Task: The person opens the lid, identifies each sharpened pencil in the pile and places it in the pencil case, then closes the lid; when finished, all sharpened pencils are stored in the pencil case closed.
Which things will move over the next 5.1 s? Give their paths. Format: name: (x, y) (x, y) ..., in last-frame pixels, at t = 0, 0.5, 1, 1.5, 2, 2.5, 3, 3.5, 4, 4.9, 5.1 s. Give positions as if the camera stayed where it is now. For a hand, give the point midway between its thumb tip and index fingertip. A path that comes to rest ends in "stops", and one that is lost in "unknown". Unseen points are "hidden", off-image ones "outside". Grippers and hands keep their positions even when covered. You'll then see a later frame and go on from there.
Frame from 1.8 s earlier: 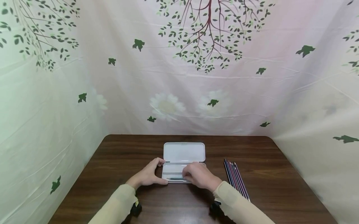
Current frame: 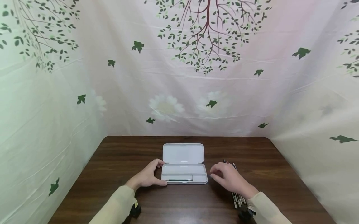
right hand: (214, 177) (226, 177) (234, 177) (241, 179) (244, 180) (245, 182) (245, 182) (246, 182) (247, 182) (249, 181) (250, 180)

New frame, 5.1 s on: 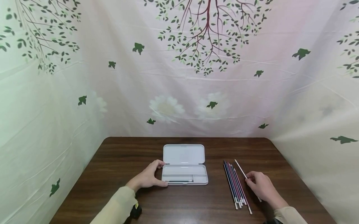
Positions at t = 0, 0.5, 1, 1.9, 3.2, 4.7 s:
blue and white pencil: (248, 180) (244, 176) (241, 175) (225, 171) (209, 170) (191, 169)
right hand: (250, 181) (248, 179) (246, 178) (233, 176) (213, 173) (195, 172)

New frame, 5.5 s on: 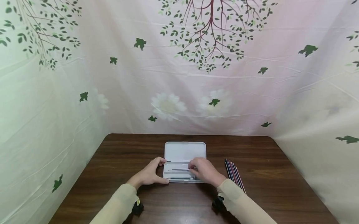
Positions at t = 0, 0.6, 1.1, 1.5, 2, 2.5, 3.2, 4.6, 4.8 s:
right hand: (191, 172) (191, 172) (191, 172) (192, 171) (194, 170) (205, 169) (222, 169) (241, 177) (242, 178)

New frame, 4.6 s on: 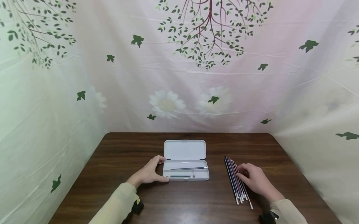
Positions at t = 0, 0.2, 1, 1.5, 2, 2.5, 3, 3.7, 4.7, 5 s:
red pencil: (243, 185) (243, 185) (243, 185) (243, 185) (243, 185) (247, 185) (247, 184) (248, 184) (251, 186) (252, 185)
right hand: (241, 175) (242, 175) (243, 178) (243, 178) (243, 177) (244, 177) (246, 178) (248, 176) stops

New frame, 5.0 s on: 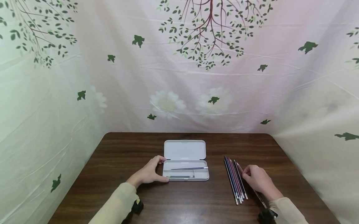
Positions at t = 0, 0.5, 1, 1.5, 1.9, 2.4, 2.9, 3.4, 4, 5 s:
red pencil: (251, 185) (249, 181) (239, 175) (228, 171) (219, 168) (212, 165) (204, 165) (197, 166) (193, 167) (187, 167)
right hand: (249, 176) (245, 172) (234, 168) (221, 166) (215, 164) (205, 163) (197, 164) (190, 167) (187, 169) (182, 169)

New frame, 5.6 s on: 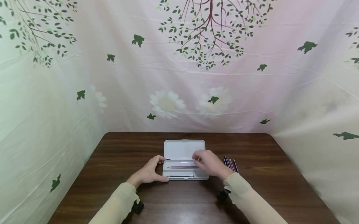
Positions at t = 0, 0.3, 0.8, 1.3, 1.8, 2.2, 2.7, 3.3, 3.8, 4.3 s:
black pencil: (240, 178) (240, 178) (240, 178) (240, 178) (240, 178) (240, 178) (241, 178) (242, 178) (243, 177) (239, 170)
right hand: (196, 162) (207, 162) (210, 167) (224, 166) (241, 173) (241, 173) (243, 174) (244, 175) (244, 174) (239, 167)

